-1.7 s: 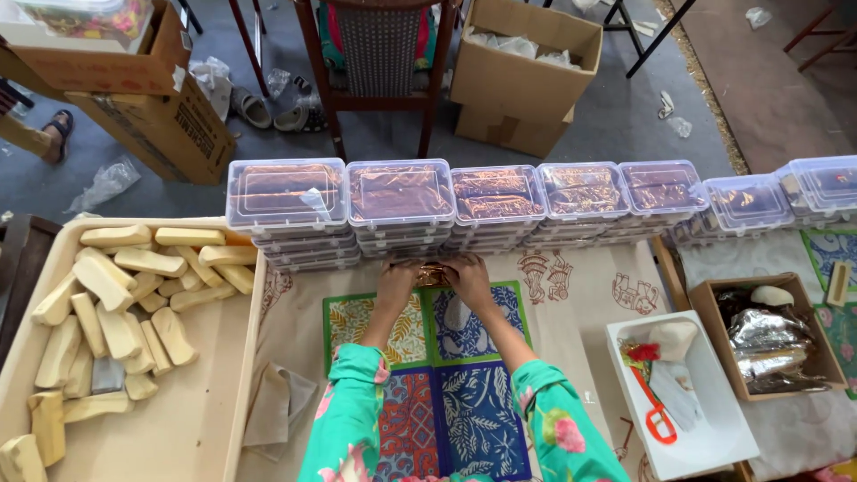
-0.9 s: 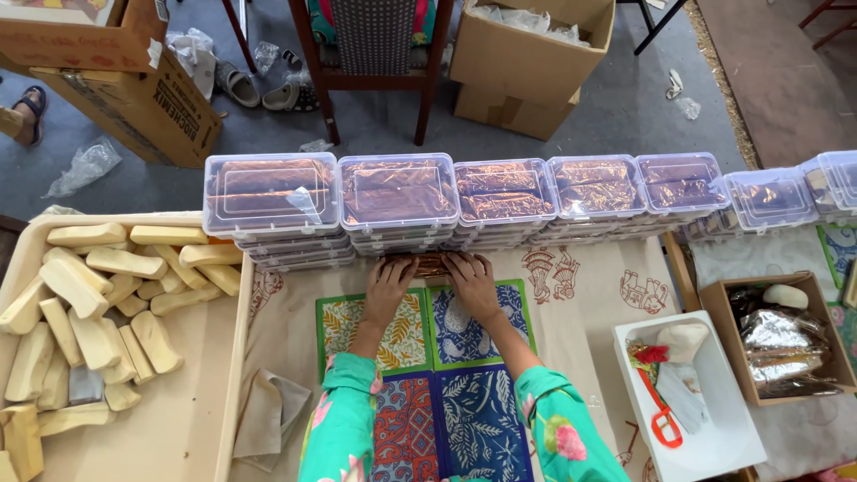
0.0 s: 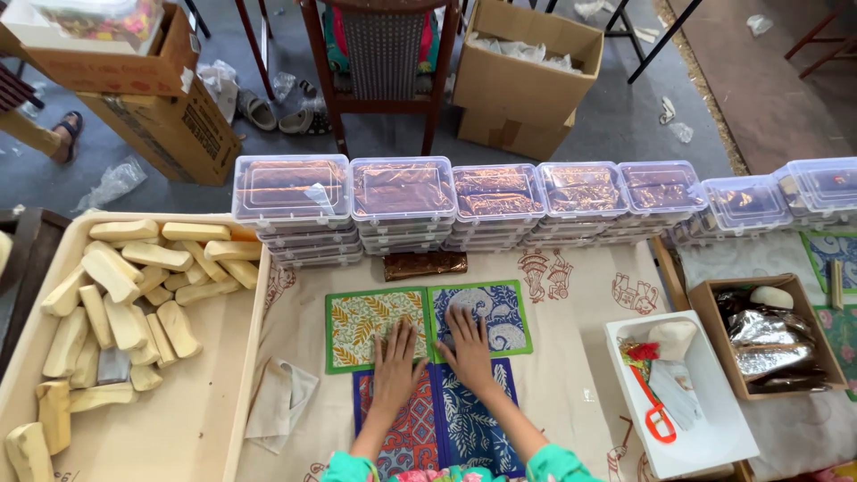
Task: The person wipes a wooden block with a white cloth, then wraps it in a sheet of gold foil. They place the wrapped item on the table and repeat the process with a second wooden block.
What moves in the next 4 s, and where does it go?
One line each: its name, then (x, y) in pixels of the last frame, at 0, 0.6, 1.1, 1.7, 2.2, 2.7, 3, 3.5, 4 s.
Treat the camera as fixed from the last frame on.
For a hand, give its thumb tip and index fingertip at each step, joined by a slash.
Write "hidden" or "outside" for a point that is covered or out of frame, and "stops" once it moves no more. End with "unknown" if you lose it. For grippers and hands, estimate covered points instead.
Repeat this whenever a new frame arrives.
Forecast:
pale wooden block: (28, 455) (28, 455) (28, 455) (35, 443) (100, 428) (128, 425) (139, 415) (412, 371) (439, 394)
darker yellow wooden block: (55, 416) (55, 416) (55, 416) (55, 416) (61, 414) (91, 412) (105, 404) (423, 372) (459, 374)
left hand: (429, 357)/(413, 324) (280, 401)/(277, 387) (150, 413)/(70, 412) (70, 444)/outside (122, 421)/(58, 438) (146, 406)/(62, 441) (153, 403)/(94, 419) (416, 409)/(398, 366) (324, 403)/(303, 391)
right hand: (436, 343)/(449, 309) (432, 391)/(434, 363) (430, 395)/(430, 368) (432, 392)/(432, 366) (433, 393)/(433, 367) (432, 394)/(432, 366) (429, 393)/(431, 366) (471, 369)/(457, 351) (506, 402)/(494, 390)

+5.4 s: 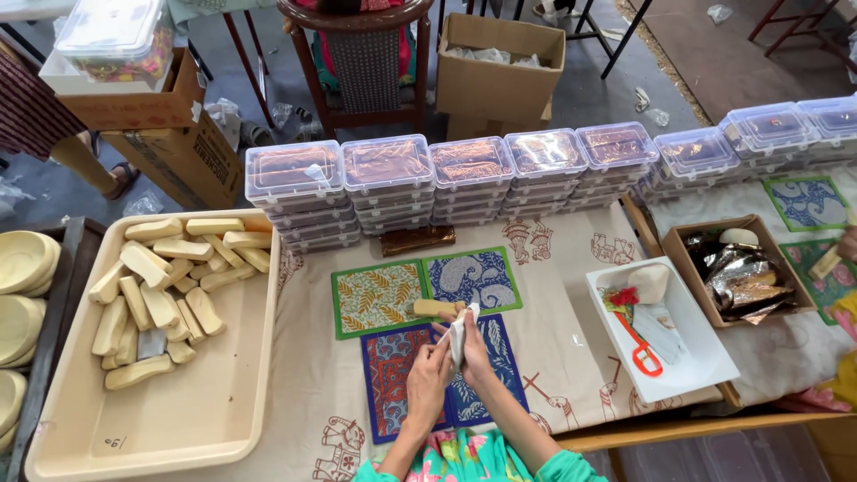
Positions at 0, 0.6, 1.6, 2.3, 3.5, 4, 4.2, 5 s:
pale wooden block: (453, 340) (454, 333) (398, 333) (419, 331) (383, 338) (440, 339) (454, 328) (455, 327)
white cloth: (461, 336) (458, 334) (484, 300) (451, 332) (459, 307) (439, 352) (456, 338) (476, 334)
left hand: (450, 355)/(448, 336) (457, 355)/(444, 330) (404, 343)/(401, 333) (430, 334)/(423, 325) (386, 328)/(388, 330) (435, 334)/(429, 330) (453, 358)/(447, 327) (434, 339)/(434, 318)
right hand: (472, 313)/(456, 305) (467, 314)/(459, 305) (490, 297)/(482, 294) (463, 311)/(455, 311) (476, 296)/(468, 291) (450, 320)/(428, 317) (468, 308)/(446, 304) (478, 302)/(470, 297)

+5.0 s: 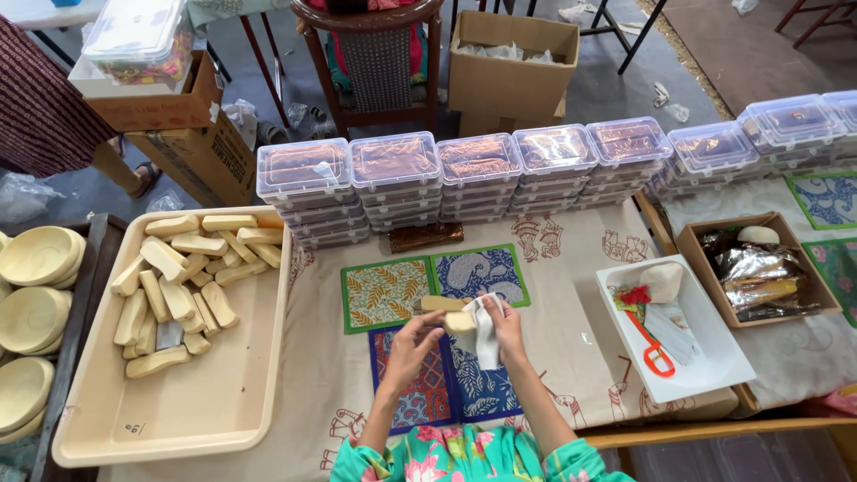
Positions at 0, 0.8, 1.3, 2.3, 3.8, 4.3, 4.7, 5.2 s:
pale wooden block: (462, 321) (441, 316) (474, 336) (468, 334) (341, 331) (341, 331) (341, 331) (341, 322)
darker yellow wooden block: (445, 304) (445, 304) (445, 304) (445, 304) (428, 324) (446, 312) (451, 300) (463, 305)
white cloth: (483, 329) (463, 347) (462, 328) (462, 332) (438, 332) (464, 310) (452, 321) (482, 316)
left hand: (441, 333)/(441, 312) (452, 338)/(420, 290) (474, 356)/(450, 307) (471, 357)/(442, 308) (421, 329)/(406, 307) (445, 328)/(435, 317) (452, 335)/(417, 306) (350, 332)/(342, 314)
right hand: (486, 297)/(478, 293) (457, 316)/(446, 312) (482, 306)/(480, 295) (483, 314)/(474, 308) (436, 317)/(439, 320) (477, 295)/(467, 291) (457, 310)/(454, 304) (494, 300)/(483, 300)

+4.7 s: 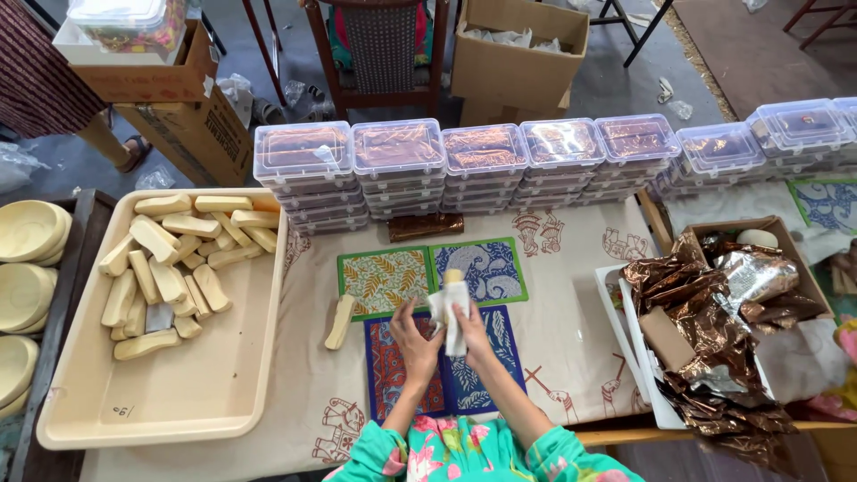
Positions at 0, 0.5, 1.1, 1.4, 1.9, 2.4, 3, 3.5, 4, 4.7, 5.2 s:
pale wooden block: (340, 321) (340, 312) (437, 305) (440, 302) (440, 302) (440, 302) (440, 302) (440, 302) (443, 302) (445, 303) (463, 304)
darker yellow wooden block: (455, 295) (465, 299) (452, 312) (479, 324) (432, 316) (477, 335) (447, 312) (463, 314) (462, 322) (445, 328) (457, 325)
white cloth: (451, 313) (481, 310) (476, 318) (482, 297) (458, 326) (476, 306) (466, 325) (472, 299) (420, 322) (308, 316) (293, 320)
left hand: (452, 329)/(417, 298) (348, 322)/(340, 303) (440, 315)/(427, 290) (471, 349)/(467, 332) (446, 328)/(415, 293) (472, 357)/(452, 311) (452, 337)/(419, 301) (438, 337)/(430, 321) (407, 318)/(405, 317) (325, 330)/(295, 313) (303, 342)/(293, 331)
right hand: (457, 303)/(454, 296) (494, 294)/(482, 293) (476, 301)/(468, 299) (491, 288)/(478, 291) (455, 315)/(448, 313) (486, 296)/(481, 296) (464, 316)/(459, 313) (481, 308)/(480, 285) (448, 341)/(443, 296) (442, 345)/(441, 310) (454, 335)/(465, 313)

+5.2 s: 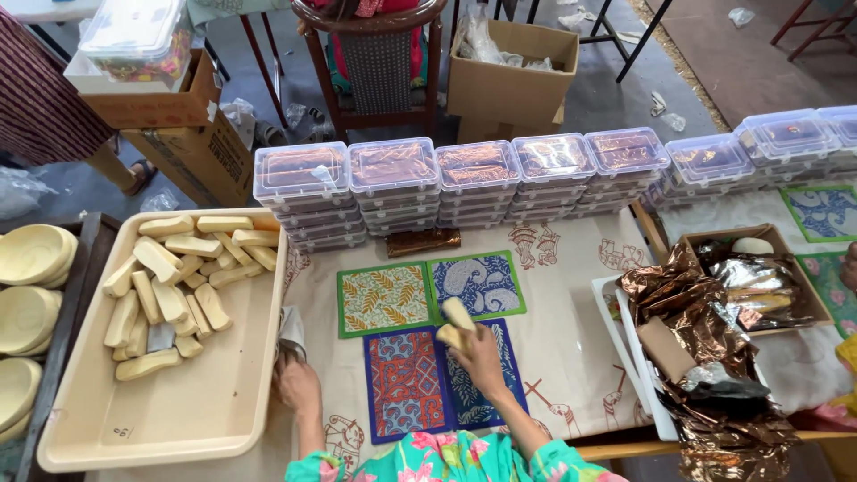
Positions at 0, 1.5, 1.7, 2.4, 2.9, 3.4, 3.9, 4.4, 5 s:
pale wooden block: (459, 317) (413, 306) (429, 307) (450, 319) (450, 323) (451, 331) stops
left hand: (301, 357)/(291, 346) (401, 310)/(403, 299) (420, 318)/(391, 297) (447, 335)/(441, 315) (456, 345)/(440, 314) (442, 347)/(439, 311) (431, 353)/(431, 323) stops
right hand: (451, 349)/(461, 327) (469, 322)/(452, 321) (463, 322)/(446, 320) (462, 324)/(458, 316) (461, 319)/(462, 311) (459, 338)/(456, 308) (457, 345)/(451, 323) (462, 339)/(455, 315) (466, 345)/(460, 318)

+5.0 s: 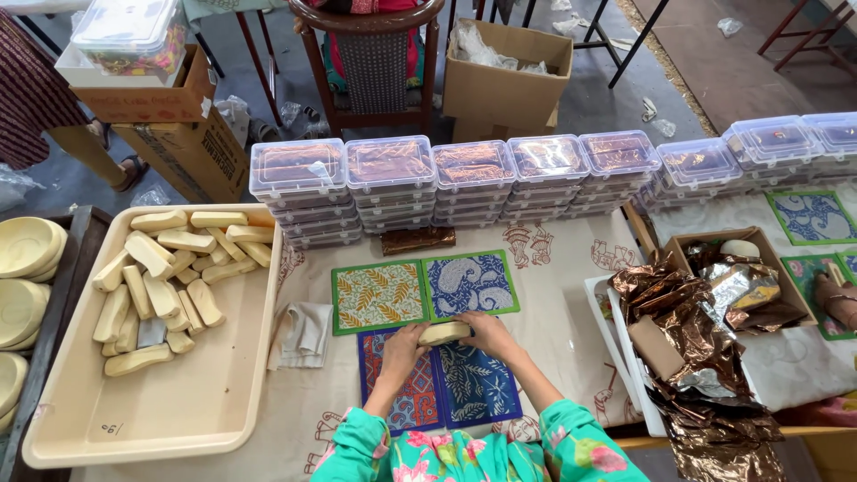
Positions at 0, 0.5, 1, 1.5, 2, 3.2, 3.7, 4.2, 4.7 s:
gold foil sheet: hidden hidden hidden (667, 294) (659, 287) (705, 292) (677, 303) (666, 308) (664, 309)
left hand: (430, 350)/(429, 322) (431, 348)/(431, 322) (435, 348)/(436, 322) (433, 347)/(433, 320) (433, 346)/(432, 319) (433, 349)/(432, 320) (430, 350)/(427, 316) (401, 347)/(384, 324) (488, 335)/(486, 304)
right hand: (461, 344)/(455, 317) (460, 343)/(454, 319) (461, 342)/(455, 319) (626, 284)/(671, 288) (647, 304)/(668, 297) (719, 316)/(724, 315) (679, 327)/(688, 330) (655, 320)/(670, 324) (649, 323)/(667, 327)

